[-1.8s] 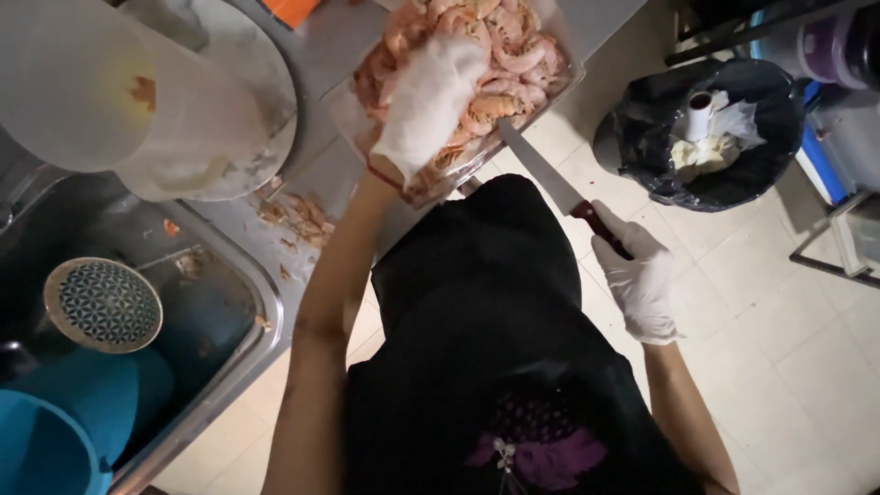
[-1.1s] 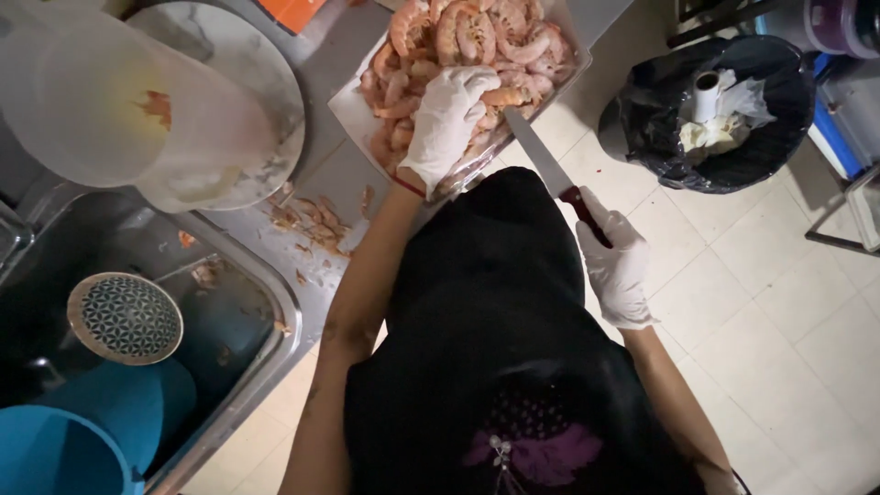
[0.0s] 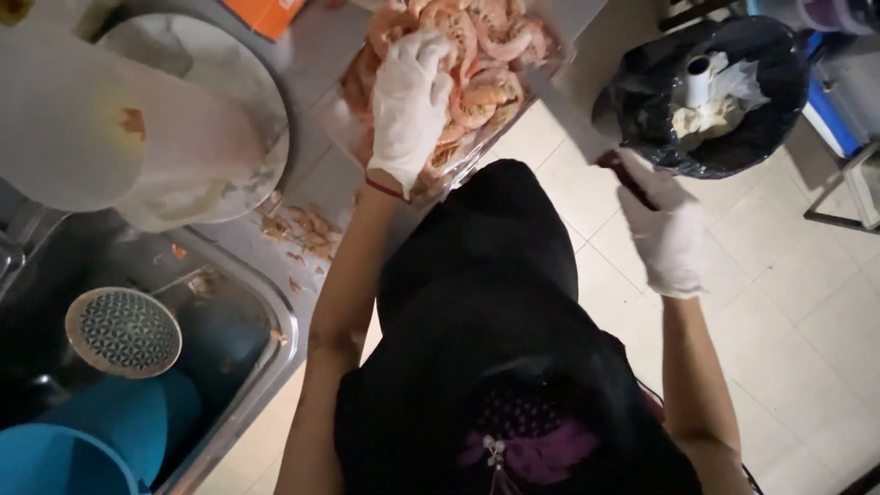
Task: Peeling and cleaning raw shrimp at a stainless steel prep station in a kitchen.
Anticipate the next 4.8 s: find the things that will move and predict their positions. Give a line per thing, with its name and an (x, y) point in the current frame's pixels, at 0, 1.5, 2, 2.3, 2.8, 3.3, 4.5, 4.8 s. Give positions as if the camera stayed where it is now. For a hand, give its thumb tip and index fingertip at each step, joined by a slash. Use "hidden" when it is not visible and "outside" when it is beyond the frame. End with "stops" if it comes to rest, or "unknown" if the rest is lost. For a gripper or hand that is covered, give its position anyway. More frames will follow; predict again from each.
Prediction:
knife with dark red handle: (587, 135) (605, 91) outside outside outside outside outside outside
translucent plastic pitcher: (117, 131) (117, 131) (117, 131) (117, 131) (117, 131) (145, 146) (159, 277) (131, 285)
handful of raw shrimp: (443, 44) (392, 26) outside outside outside hidden hidden hidden
left hand: (435, 81)/(444, 43) (389, 39)/(380, 20) outside outside outside (80, 153)/(69, 122) (133, 176)/(146, 179) (165, 185)/(159, 184)
right hand: (628, 192)/(621, 150) (619, 137)/(632, 104) (640, 49)/(645, 8) (649, 54)/(661, 20) outside outside outside (337, 20)/outside

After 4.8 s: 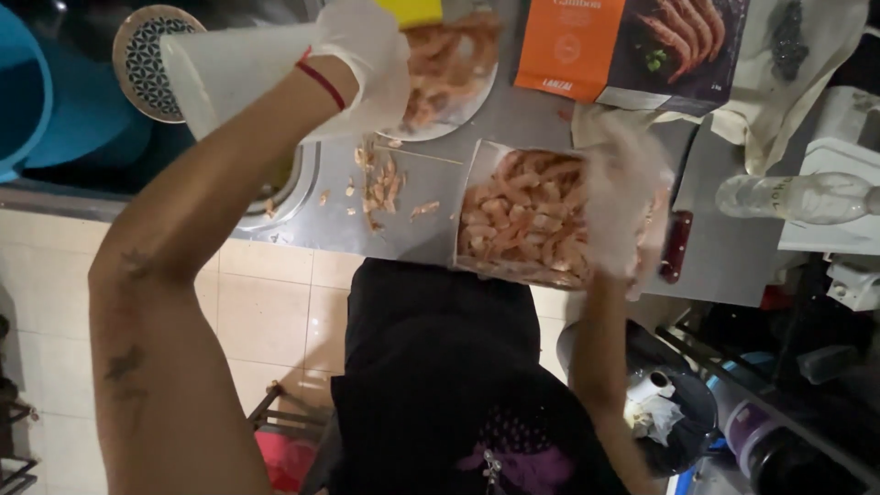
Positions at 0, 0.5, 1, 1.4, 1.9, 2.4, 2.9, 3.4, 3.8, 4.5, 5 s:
translucent plastic pitcher: (275, 83) (238, 118) (326, 227) (315, 207) (273, 235) (275, 238) (280, 236) (272, 230) (288, 223) (272, 215) (313, 208)
yellow sponge: (410, 11) outside hidden hidden hidden hidden hidden hidden hidden hidden hidden
handful of raw shrimp: hidden hidden hidden (403, 101) (335, 142) hidden hidden hidden hidden hidden hidden
handful of raw shrimp: hidden hidden hidden hidden hidden (357, 89) (351, 85) (322, 83) (342, 159) (312, 183) (292, 199)
left hand: (392, 78)/(381, 68) (310, 113)/(270, 137) (290, 276)/(269, 264) (274, 260)/(253, 286) (290, 259)/(289, 260) (309, 256)/(305, 251) (304, 259)/(291, 248) (287, 253)/(287, 249) (306, 234)/(303, 244) (304, 228)/(294, 235) (279, 271)/(279, 284)
right hand: (589, 145)/(597, 121) (392, 3)/outside unknown

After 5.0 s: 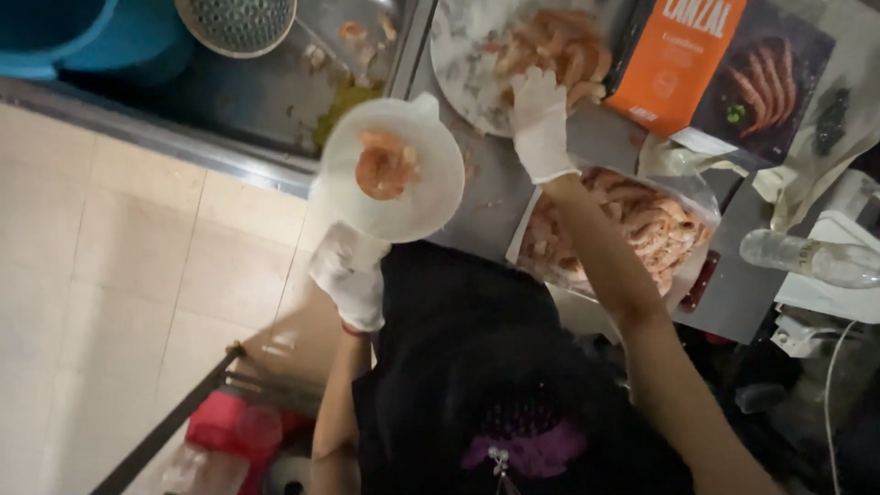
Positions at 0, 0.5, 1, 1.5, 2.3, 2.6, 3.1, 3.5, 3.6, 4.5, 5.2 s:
translucent plastic pitcher: (389, 176) (390, 172) (383, 186) (382, 188) (401, 189) (400, 197) (396, 190) (401, 198) (398, 199) (400, 185) (397, 200)
handful of raw shrimp: (385, 165) (368, 197) (368, 207) hidden hidden hidden hidden hidden hidden hidden hidden
handful of raw shrimp: hidden hidden (513, 69) (485, 83) hidden hidden hidden hidden hidden hidden hidden
handful of raw shrimp: hidden hidden hidden hidden (516, 93) (503, 100) (444, 162) hidden hidden hidden hidden
handful of raw shrimp: hidden hidden hidden hidden hidden hidden (578, 32) (557, 36) (551, 32) (445, 180) (436, 201)
handful of raw shrimp: hidden hidden hidden hidden hidden hidden hidden hidden hidden (577, 70) (547, 85)
left hand: (354, 235)/(354, 249) (364, 237)/(364, 254) (370, 240)/(355, 265) (381, 242)/(371, 249) (407, 233)/(398, 244) (406, 237)/(402, 231) (419, 209)/(412, 212) (409, 241)/(389, 265) (402, 241)/(386, 252) (405, 228)/(392, 240) (404, 241)/(376, 224)
right hand: (527, 102)/(523, 94) (500, 84)/(494, 46) (514, 71)/(521, 21) (471, 92)/(460, 93) (520, 99)/(524, 64) (514, 93)/(517, 90) (439, 174)/(429, 141) (580, 35)/(530, 4) (575, 34)/(524, 6) (447, 160)/(419, 135) (563, 77)/(548, 70)

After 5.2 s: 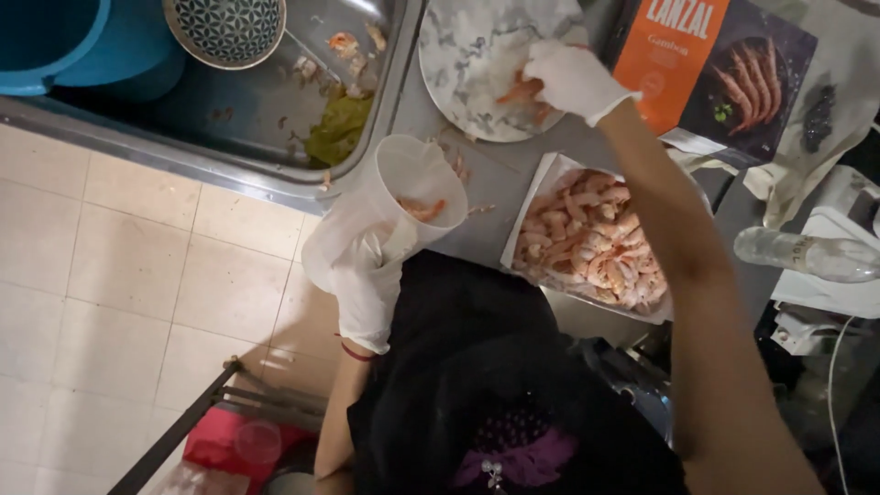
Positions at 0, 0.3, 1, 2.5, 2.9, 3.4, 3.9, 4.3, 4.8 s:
translucent plastic pitcher: (385, 210) (386, 210) (398, 210) (412, 212) (428, 216) (493, 165) (521, 147) (490, 68) (546, 29)
handful of raw shrimp: (527, 91) (499, 69) (435, 197) hidden hidden hidden hidden hidden hidden
handful of raw shrimp: hidden hidden (502, 55) (436, 171) hidden hidden hidden hidden hidden
curled raw shrimp: hidden (583, 66) (583, 66) (583, 66) (586, 53) (572, 61) (644, 88) hidden hidden
left hand: (393, 250)/(366, 235) (397, 247)/(386, 246) (412, 236)/(396, 226) (393, 270)/(379, 273) (384, 268)/(379, 253) (442, 201)/(434, 197) (476, 203)/(461, 204) (453, 120)/(446, 131) (515, 70)/(492, 77)
right hand: (543, 83)/(529, 77) (536, 81)/(517, 79) (428, 202)/(408, 178) (425, 188)/(430, 147) (557, 68)/(563, 64) (577, 75)/(598, 57) (610, 121)/(665, 69) (748, 222)/(778, 216) (696, 254)/(705, 269)

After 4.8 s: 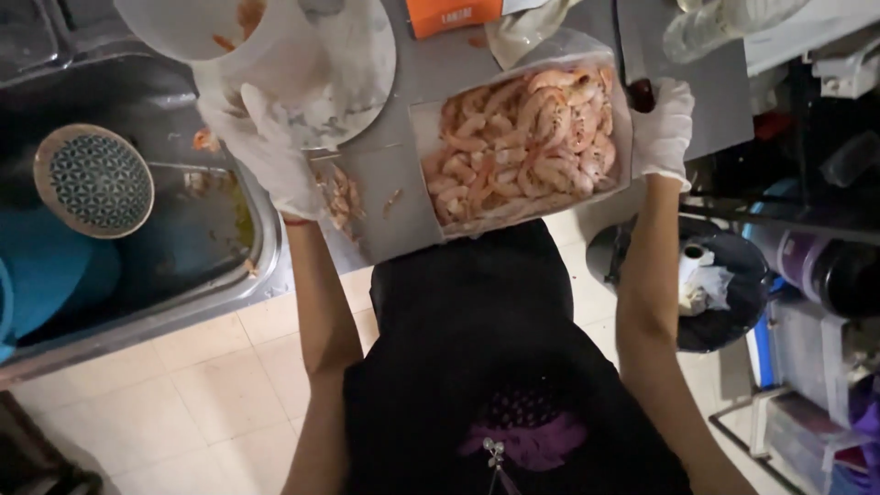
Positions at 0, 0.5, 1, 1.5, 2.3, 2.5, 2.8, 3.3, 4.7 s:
knife with dark red handle: (630, 76) (630, 76) (630, 76) (630, 76) (630, 76) (630, 76) (630, 76) (630, 76) (604, 259)
white cardboard tray of shrimp: (523, 144) (523, 144) (529, 143) (532, 142) (551, 136) (561, 131) (561, 153) stops
left hand: (239, 94)/(240, 110) (432, 135)/(433, 122) (464, 119)/(470, 89) (477, 126)/(477, 90) (471, 128)/(473, 90) (451, 146)/(471, 134) (495, 194)/(509, 170) (501, 164)/(511, 158) (506, 254)/(495, 257)
right hand: (619, 92)/(642, 99) (641, 139)/(636, 114) (610, 132)/(611, 124) (605, 133)/(599, 118) (620, 127)/(619, 107) (622, 147)/(621, 127) (562, 188)/(569, 165) (565, 179)/(573, 160) (653, 295)/(644, 289)

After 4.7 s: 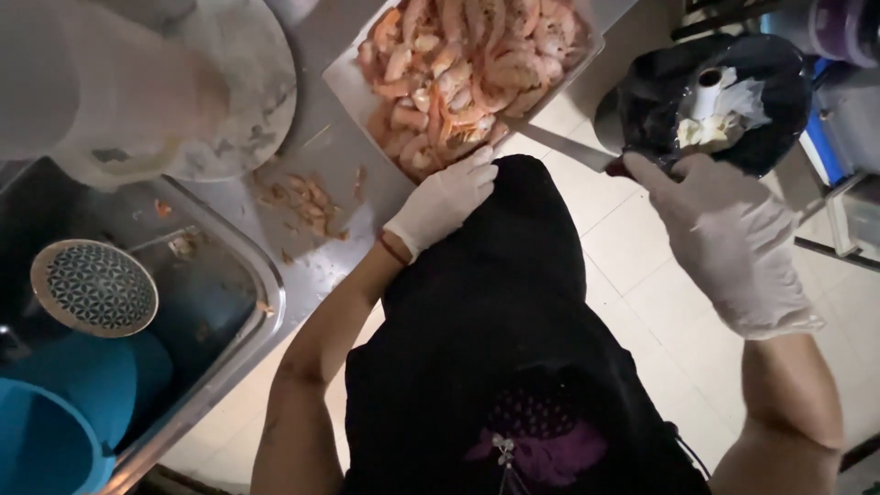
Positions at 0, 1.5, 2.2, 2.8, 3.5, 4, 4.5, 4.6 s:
knife with dark red handle: (591, 158) (622, 177) (573, 167) (543, 174) (618, 180) (675, 138) (568, 139) (566, 142)
left hand: (492, 189)/(482, 198) (12, 127)/(64, 123) (346, 122)/(370, 106) (479, 170)/(456, 154) (474, 45)/(483, 43) (479, 64)/(492, 58) (465, 46)/(471, 28) (472, 44)/(475, 31)
right hand: (664, 170)/(651, 170) (693, 215)/(699, 194) (659, 197)/(608, 157) (564, 221)/(572, 188) (639, 236)/(644, 197) (668, 208)/(691, 169) (615, 197)/(598, 154) (619, 199)/(599, 152)

